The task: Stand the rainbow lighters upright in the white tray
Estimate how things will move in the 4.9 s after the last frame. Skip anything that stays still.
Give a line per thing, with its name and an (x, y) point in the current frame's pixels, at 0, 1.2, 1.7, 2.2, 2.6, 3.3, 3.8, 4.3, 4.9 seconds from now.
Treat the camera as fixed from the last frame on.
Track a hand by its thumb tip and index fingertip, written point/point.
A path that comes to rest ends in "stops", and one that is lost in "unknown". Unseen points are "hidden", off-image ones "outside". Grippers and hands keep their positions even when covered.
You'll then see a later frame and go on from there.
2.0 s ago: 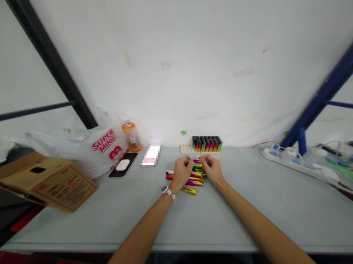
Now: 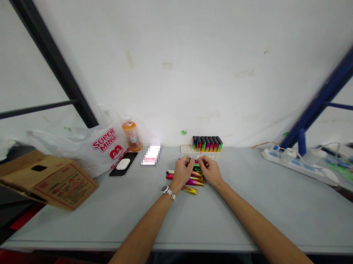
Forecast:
pink and gold lighter: (188, 161) (189, 163) (195, 141) stops
green and gold lighter: hidden hidden hidden hidden hidden (198, 165) (196, 164) (192, 155) (187, 158)
left hand: (193, 158)/(188, 166) (183, 153)/(191, 163) (182, 155)/(185, 153) (182, 156)/(186, 155) (181, 156)/(184, 155) (181, 156)/(185, 155) (182, 157)/(186, 156) (192, 155)/(191, 154) (192, 155)/(192, 158)
right hand: (199, 161)/(198, 164) (193, 166)/(191, 164) (194, 137)/(195, 136) (193, 141)/(194, 140) (193, 141)/(194, 142) (196, 146)/(194, 140) (197, 168)/(198, 163) (192, 158)/(193, 160) (204, 157)/(204, 162)

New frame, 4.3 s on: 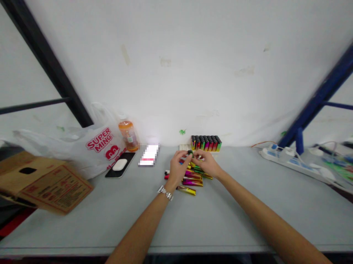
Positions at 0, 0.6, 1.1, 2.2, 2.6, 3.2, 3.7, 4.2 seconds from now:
green and gold lighter: (191, 155) (186, 159) (188, 161) (188, 161) (187, 160) (187, 162) (189, 162) (188, 158)
left hand: (191, 155)/(190, 154) (191, 155)/(192, 158) (188, 152)/(190, 165) (188, 154)/(189, 165) (188, 158)/(190, 165) (183, 152)/(191, 165) (185, 153)/(194, 166) (182, 152)/(189, 157)
right hand: (191, 159)/(192, 160) (204, 157)/(203, 162) (197, 159)/(202, 168) (197, 161)/(202, 169) (198, 161)/(202, 169) (197, 163)/(197, 164) (192, 161)/(193, 161) (189, 156)/(188, 156)

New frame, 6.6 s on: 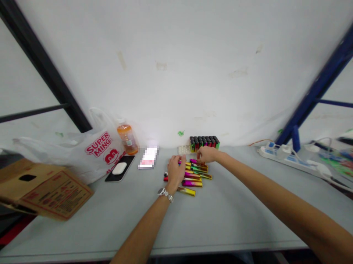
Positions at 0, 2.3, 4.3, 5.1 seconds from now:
magenta and gold lighter: (196, 161) (184, 162) (188, 165) (188, 140)
left hand: (183, 156)/(185, 163) (181, 153)/(188, 159) (185, 155)/(189, 168) (175, 154)/(182, 158)
right hand: (199, 162)/(198, 161) (194, 159)/(195, 167) (189, 163)/(190, 161) (189, 136)/(188, 135)

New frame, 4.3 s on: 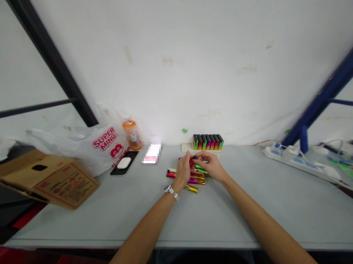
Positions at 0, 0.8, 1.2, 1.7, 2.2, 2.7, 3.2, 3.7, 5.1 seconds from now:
magenta and gold lighter: (192, 162) (192, 137) stops
left hand: (189, 152)/(193, 165) (179, 151)/(186, 155) (181, 151)/(187, 157) (181, 150)/(187, 158) (174, 147)/(181, 154) (172, 147)/(179, 154) (172, 148)/(177, 153) (188, 150)/(188, 150) (190, 154)/(192, 163)
right hand: (193, 161)/(194, 158) (193, 134)/(192, 132) (192, 138)/(191, 136) (192, 135)/(191, 134) (192, 140)/(192, 138) (189, 154)/(188, 154) (191, 163)/(192, 161) (191, 161)/(193, 160) (200, 159)/(198, 162)

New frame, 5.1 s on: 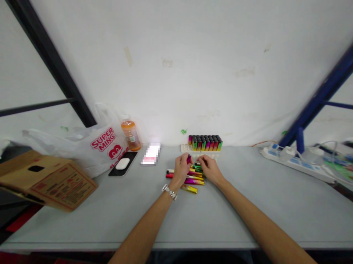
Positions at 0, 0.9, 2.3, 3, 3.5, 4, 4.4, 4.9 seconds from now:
purple and gold lighter: (189, 159) (188, 159) (191, 164) (186, 151) (188, 141) stops
left hand: (190, 154)/(191, 163) (190, 155)/(190, 163) (185, 152)/(192, 168) (178, 148)/(181, 149) (182, 151)/(184, 156) (180, 152)/(184, 158) stops
right hand: (199, 159)/(198, 163) (198, 158)/(199, 166) (193, 166)/(193, 162) (191, 148)/(192, 148) (189, 139)/(188, 137) (189, 137)/(188, 134) (189, 139)/(189, 135) (191, 137)/(190, 136)

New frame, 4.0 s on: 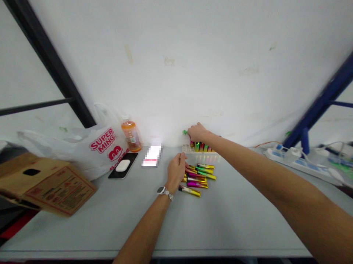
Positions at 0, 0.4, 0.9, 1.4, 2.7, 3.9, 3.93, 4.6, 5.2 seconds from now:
gold metallic lighter: hidden hidden hidden hidden (195, 154) (195, 161) stops
silver and yellow lighter: (190, 191) (190, 191) (190, 191) (196, 194) (197, 179) stops
left hand: (184, 153)/(187, 160) (184, 153)/(188, 161) (183, 153)/(187, 162) (208, 177)/(202, 163) (195, 153)/(194, 150) (194, 157)/(196, 167) (194, 157)/(196, 167) (190, 152)/(196, 166) (194, 157)/(196, 164)
right hand: (191, 138)/(190, 135) (192, 140)/(192, 136) (194, 137)/(193, 137) (201, 157)/(200, 153) (195, 156)/(194, 155) (202, 162)/(198, 162) stops

